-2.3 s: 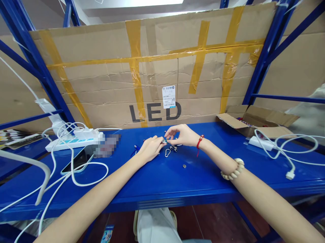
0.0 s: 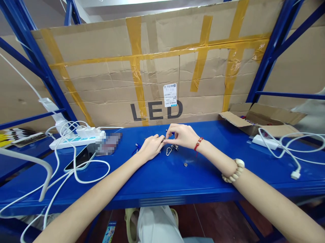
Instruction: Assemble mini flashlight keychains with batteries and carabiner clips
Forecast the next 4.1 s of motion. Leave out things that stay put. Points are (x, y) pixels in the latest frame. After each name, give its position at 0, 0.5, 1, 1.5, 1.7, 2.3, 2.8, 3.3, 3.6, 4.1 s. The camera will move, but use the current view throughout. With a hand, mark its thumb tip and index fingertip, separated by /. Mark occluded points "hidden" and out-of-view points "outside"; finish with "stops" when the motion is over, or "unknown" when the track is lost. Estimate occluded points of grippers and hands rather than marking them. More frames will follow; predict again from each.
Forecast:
right hand: (165, 140)/(169, 139) (191, 174)/(174, 163) (174, 160)/(173, 154) (168, 153)/(173, 150) (168, 151)/(173, 149) (162, 138)/(165, 138) (170, 144)/(172, 142) (169, 145)/(169, 142) (168, 143)/(170, 141) (172, 143)/(178, 141)

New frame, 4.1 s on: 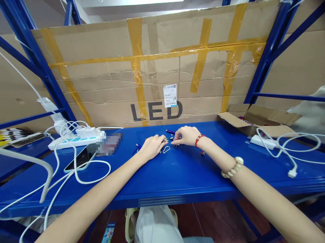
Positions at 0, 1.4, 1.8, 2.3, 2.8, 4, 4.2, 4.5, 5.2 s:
left hand: (167, 141)/(164, 141) (168, 142)/(165, 143) (167, 141)/(164, 142) (167, 141)/(164, 141) (167, 141)/(170, 137) (164, 139)/(169, 135) (163, 135)/(167, 133) (163, 138)/(167, 136) (166, 142)/(168, 143)
right hand: (172, 143)/(178, 141) (178, 152)/(175, 147) (170, 137)/(168, 134) (167, 137)/(165, 133) (168, 140)/(168, 135) (164, 134)/(163, 137) (165, 132)/(166, 132) (167, 135)/(167, 135) (166, 143)/(169, 141)

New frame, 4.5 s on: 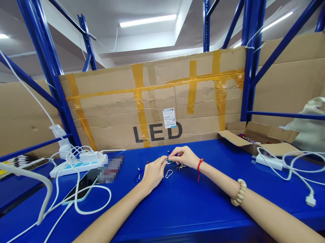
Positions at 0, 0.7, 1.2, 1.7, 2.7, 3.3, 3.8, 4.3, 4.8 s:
dark mini flashlight: (167, 159) (166, 165) (166, 164) (167, 162) (167, 169) (167, 170) stops
left hand: (165, 161)/(168, 159) (168, 166)/(170, 167) (167, 165)/(170, 166) (167, 163)/(170, 162) (171, 169)/(168, 169) (171, 172)/(168, 171) stops
right hand: (168, 159)/(169, 158) (168, 166)/(171, 164) (166, 165)/(170, 165) (165, 160)/(170, 164) (178, 157)/(175, 156) (172, 162)/(171, 162) (175, 162)/(172, 161) (175, 161)/(173, 159) (175, 151)/(171, 152)

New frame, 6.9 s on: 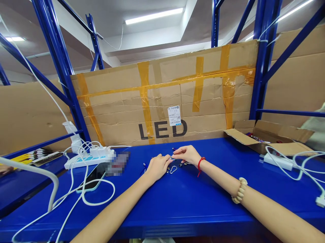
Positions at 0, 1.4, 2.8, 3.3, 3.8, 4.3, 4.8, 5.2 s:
left hand: (172, 159)/(169, 162) (172, 159)/(169, 164) (174, 163)/(173, 164) (174, 165)/(174, 166) (171, 164)/(174, 164) (171, 161)/(175, 159) (170, 159)/(174, 156) (169, 158)/(171, 158)
right hand: (171, 157)/(173, 154) (171, 155)/(172, 156) (174, 161)/(176, 161) (174, 164)/(176, 164) (171, 163)/(176, 165) (170, 160)/(175, 162) (170, 157)/(176, 161) (169, 155)/(172, 159)

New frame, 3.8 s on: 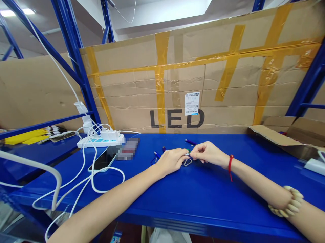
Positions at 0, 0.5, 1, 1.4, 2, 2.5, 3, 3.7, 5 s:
dark mini flashlight: (188, 154) (187, 152) (187, 150) (185, 149) (183, 148) (183, 147) (184, 148) (183, 148) (181, 151)
left hand: (187, 157)/(189, 157) (187, 153)/(191, 151) (186, 151)/(191, 148) (185, 150)/(186, 150) (183, 149)/(184, 149) (182, 148)/(183, 149) stops
right hand: (187, 156)/(192, 158) (187, 152)/(193, 155) (188, 149)/(194, 154) (186, 146)/(188, 151) (185, 147)/(183, 145) (185, 148)/(183, 145) (185, 150)/(183, 146) (184, 152)/(183, 147) (180, 155)/(181, 155)

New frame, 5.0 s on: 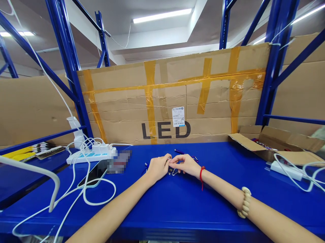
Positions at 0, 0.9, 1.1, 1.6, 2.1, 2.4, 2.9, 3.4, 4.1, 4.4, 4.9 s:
right hand: (168, 165)/(170, 164) (170, 161)/(169, 159) (170, 159)/(169, 157) (171, 159)/(171, 157) (176, 158)/(172, 155) (179, 151)/(175, 151) (175, 153)/(176, 154) (175, 153)/(175, 155) (174, 152)/(173, 151) stops

